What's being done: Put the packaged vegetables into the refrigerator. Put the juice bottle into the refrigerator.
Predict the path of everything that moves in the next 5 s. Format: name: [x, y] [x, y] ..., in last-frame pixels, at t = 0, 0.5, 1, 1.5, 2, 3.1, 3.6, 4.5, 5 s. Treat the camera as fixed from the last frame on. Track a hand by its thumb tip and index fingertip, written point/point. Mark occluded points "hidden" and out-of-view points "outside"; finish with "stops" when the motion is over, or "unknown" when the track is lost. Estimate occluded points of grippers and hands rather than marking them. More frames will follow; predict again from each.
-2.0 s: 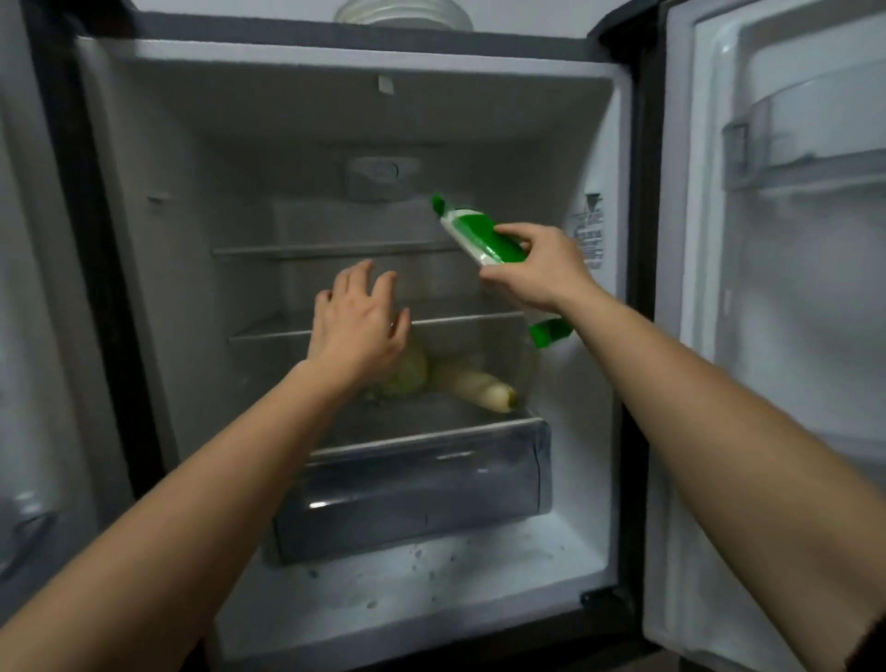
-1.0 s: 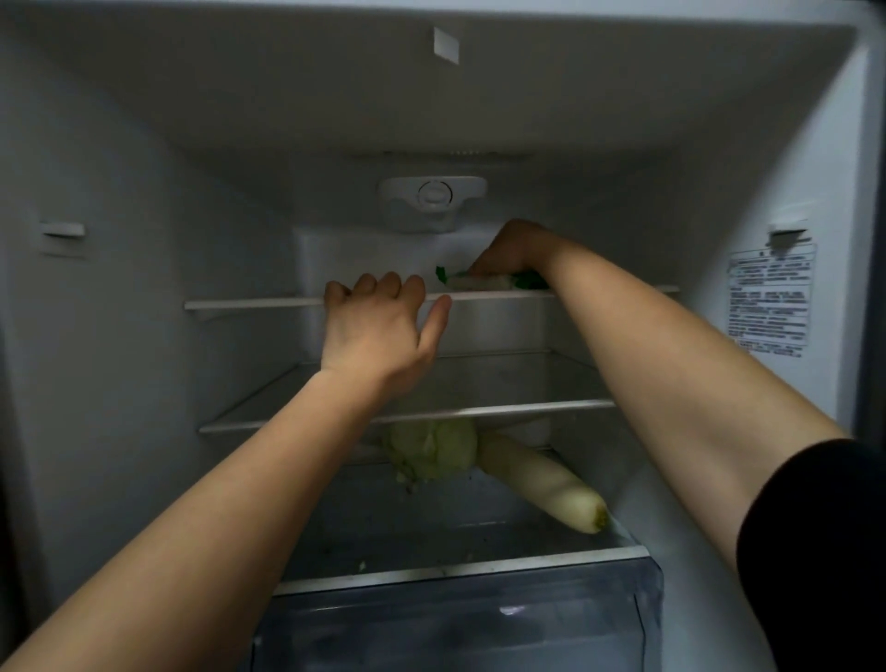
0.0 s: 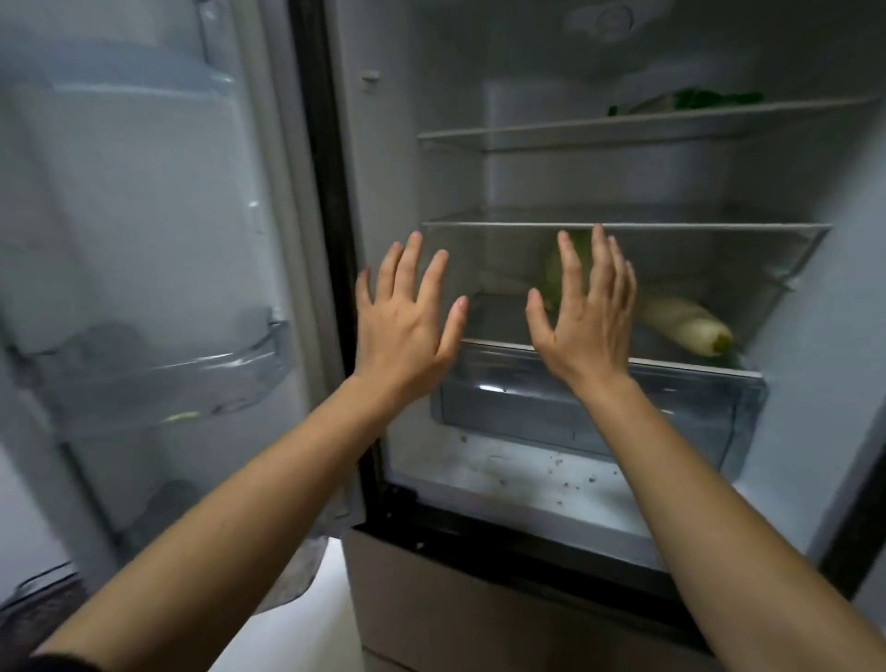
left hand: [459, 301]/[435, 259] outside unknown
right hand: [537, 291]/[570, 233] [82, 409]/[148, 320] outside outside unknown

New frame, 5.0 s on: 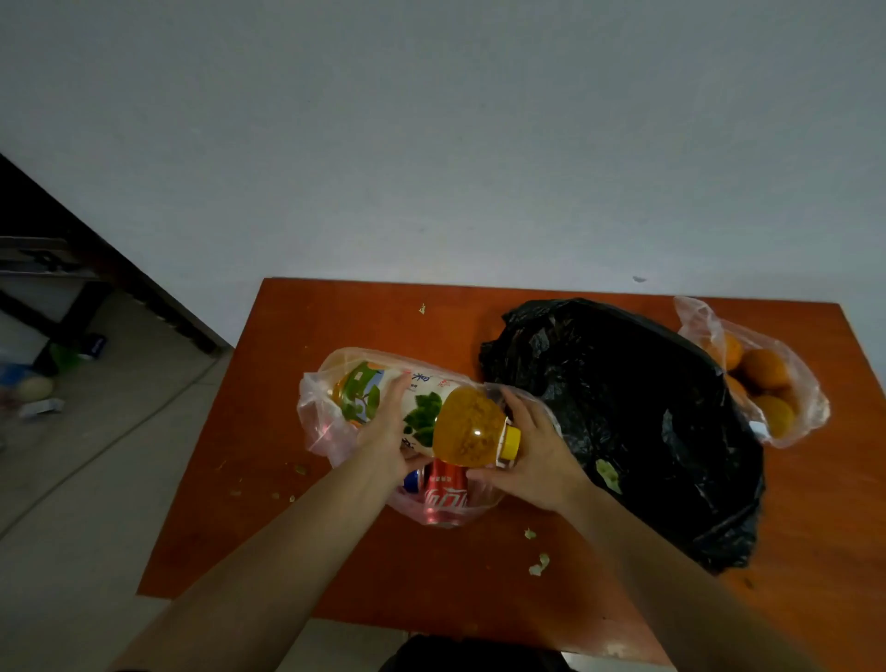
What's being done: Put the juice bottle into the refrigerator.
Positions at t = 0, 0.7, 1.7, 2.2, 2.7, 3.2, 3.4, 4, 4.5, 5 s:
orange juice bottle: [419, 412] [547, 430] hidden hidden hidden hidden hidden hidden hidden hidden
left hand: [417, 374]/[418, 406] [553, 388]/[568, 413] unknown
right hand: [470, 471]/[506, 385] [602, 528]/[676, 456] unknown

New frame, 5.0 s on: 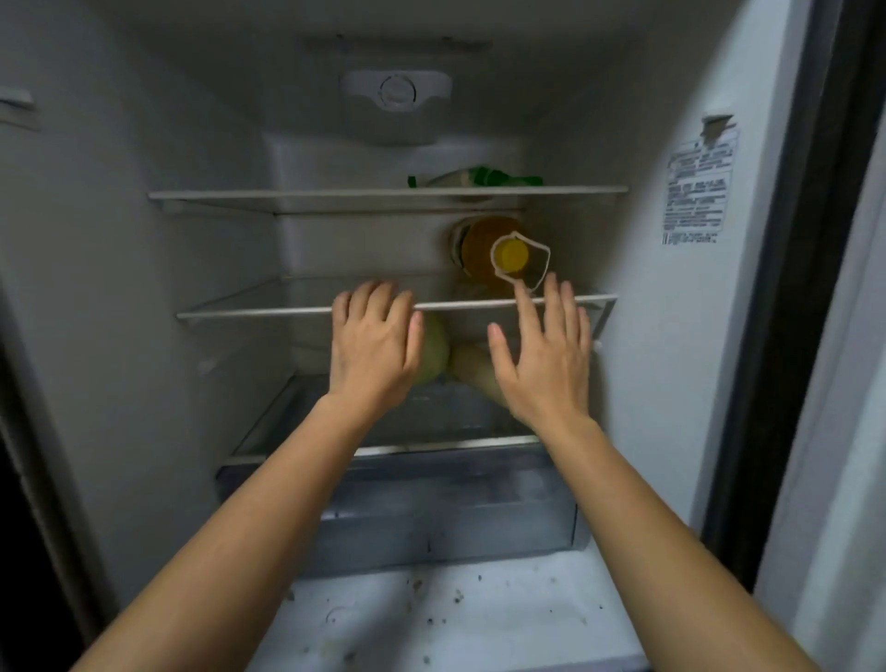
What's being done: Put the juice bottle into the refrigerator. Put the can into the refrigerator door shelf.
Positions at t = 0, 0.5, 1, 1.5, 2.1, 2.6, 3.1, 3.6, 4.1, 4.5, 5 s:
left hand: [414, 315]/[404, 309] [315, 528]/[291, 483] outside unknown
right hand: [497, 325]/[523, 281] [421, 487]/[448, 432] outside unknown

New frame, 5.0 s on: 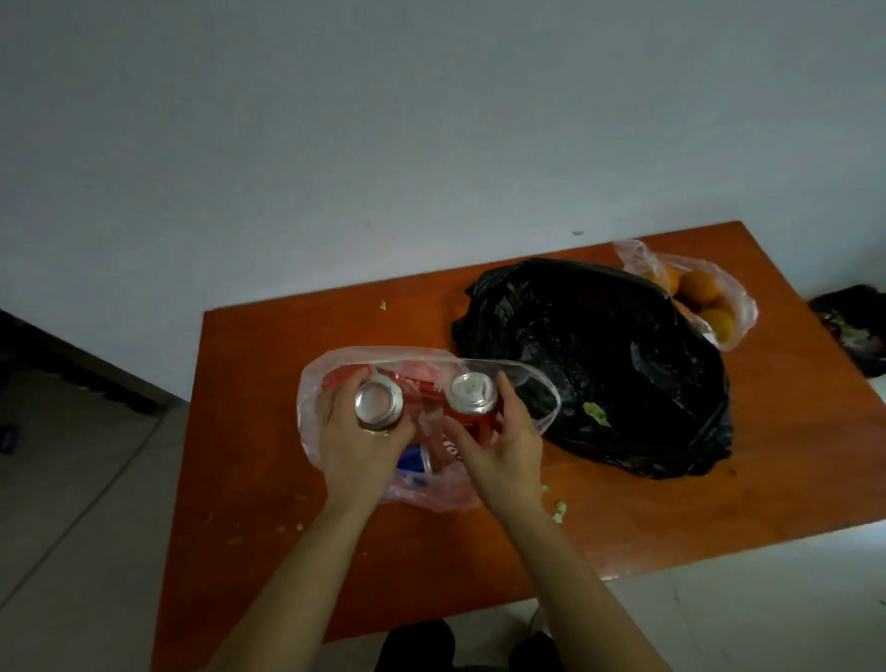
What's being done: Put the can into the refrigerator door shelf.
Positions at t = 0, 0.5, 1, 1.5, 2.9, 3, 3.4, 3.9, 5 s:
red cola can: [377, 407] [591, 422] hidden hidden hidden hidden hidden hidden hidden
red cola can: [469, 412] [736, 543] hidden hidden hidden hidden hidden hidden hidden
left hand: [408, 417]/[366, 372] [634, 457]/[587, 367] unknown
right hand: [443, 420]/[497, 370] [695, 537]/[806, 532] unknown

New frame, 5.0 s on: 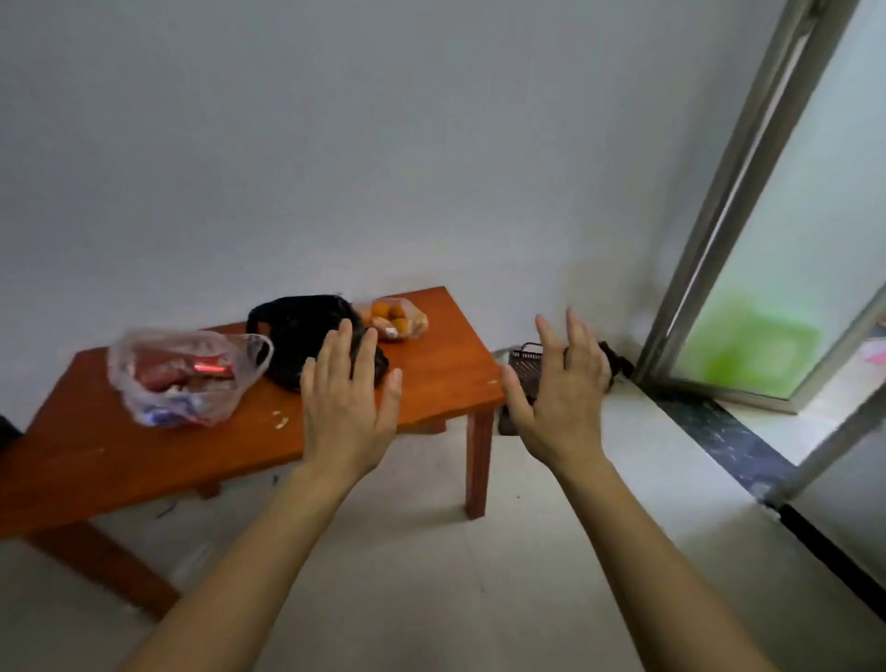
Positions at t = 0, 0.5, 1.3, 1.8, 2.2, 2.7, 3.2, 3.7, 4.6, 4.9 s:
red cola can: [163, 374] [163, 374] [163, 374] [163, 374] [157, 371] [157, 379] [167, 367] [170, 308] [358, 351] [652, 504]
blue Pepsi can: [169, 412] [169, 412] [169, 412] [165, 409] [175, 414] [170, 417] [179, 385] [236, 314] [410, 533] outside
left hand: [392, 372]/[366, 334] [186, 365]/[166, 347] [152, 359]/[161, 355] [145, 409]/[158, 411] [171, 380]/[175, 362] [163, 376]/[164, 378] [162, 372]/[164, 352] [177, 306]/[166, 285] [346, 376]/[373, 275] [661, 570]/[705, 407]
right hand: [507, 365]/[542, 320] [288, 338]/[303, 303] [197, 357]/[189, 358] [158, 414]/[176, 394] [166, 420]/[190, 400] [153, 421]/[182, 408] [168, 388]/[193, 371] [215, 309]/[255, 296] [369, 467]/[432, 494] unknown

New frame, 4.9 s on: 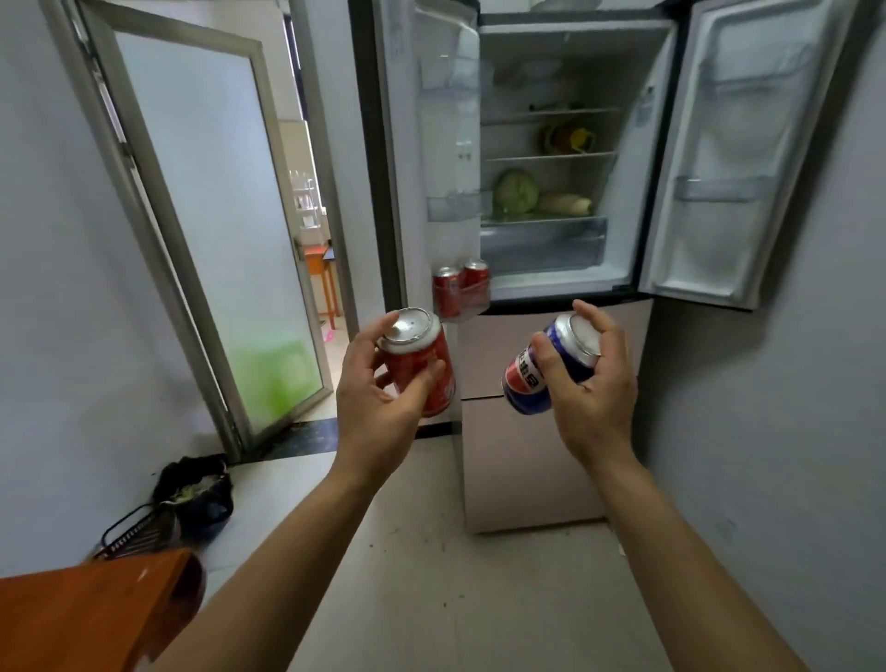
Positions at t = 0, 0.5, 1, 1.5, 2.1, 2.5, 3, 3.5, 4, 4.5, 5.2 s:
red cola can: [417, 362] [461, 215] [462, 158] [452, 182] [452, 184] [452, 184] hidden hidden hidden hidden hidden
blue Pepsi can: [551, 363] [542, 224] [497, 152] [465, 186] [476, 179] [476, 179] hidden hidden hidden hidden hidden
left hand: [438, 369]/[403, 316] [475, 212]/[449, 192] [475, 155]/[459, 137] [465, 169]/[446, 156] [464, 192]/[439, 173] [385, 281]/[346, 266] outside unknown
right hand: [540, 341]/[572, 305] [548, 199]/[562, 187] [502, 130]/[510, 122] [465, 154]/[456, 155] [490, 172]/[487, 156] [422, 246]/[415, 224] [102, 628]/[59, 568] outside unknown

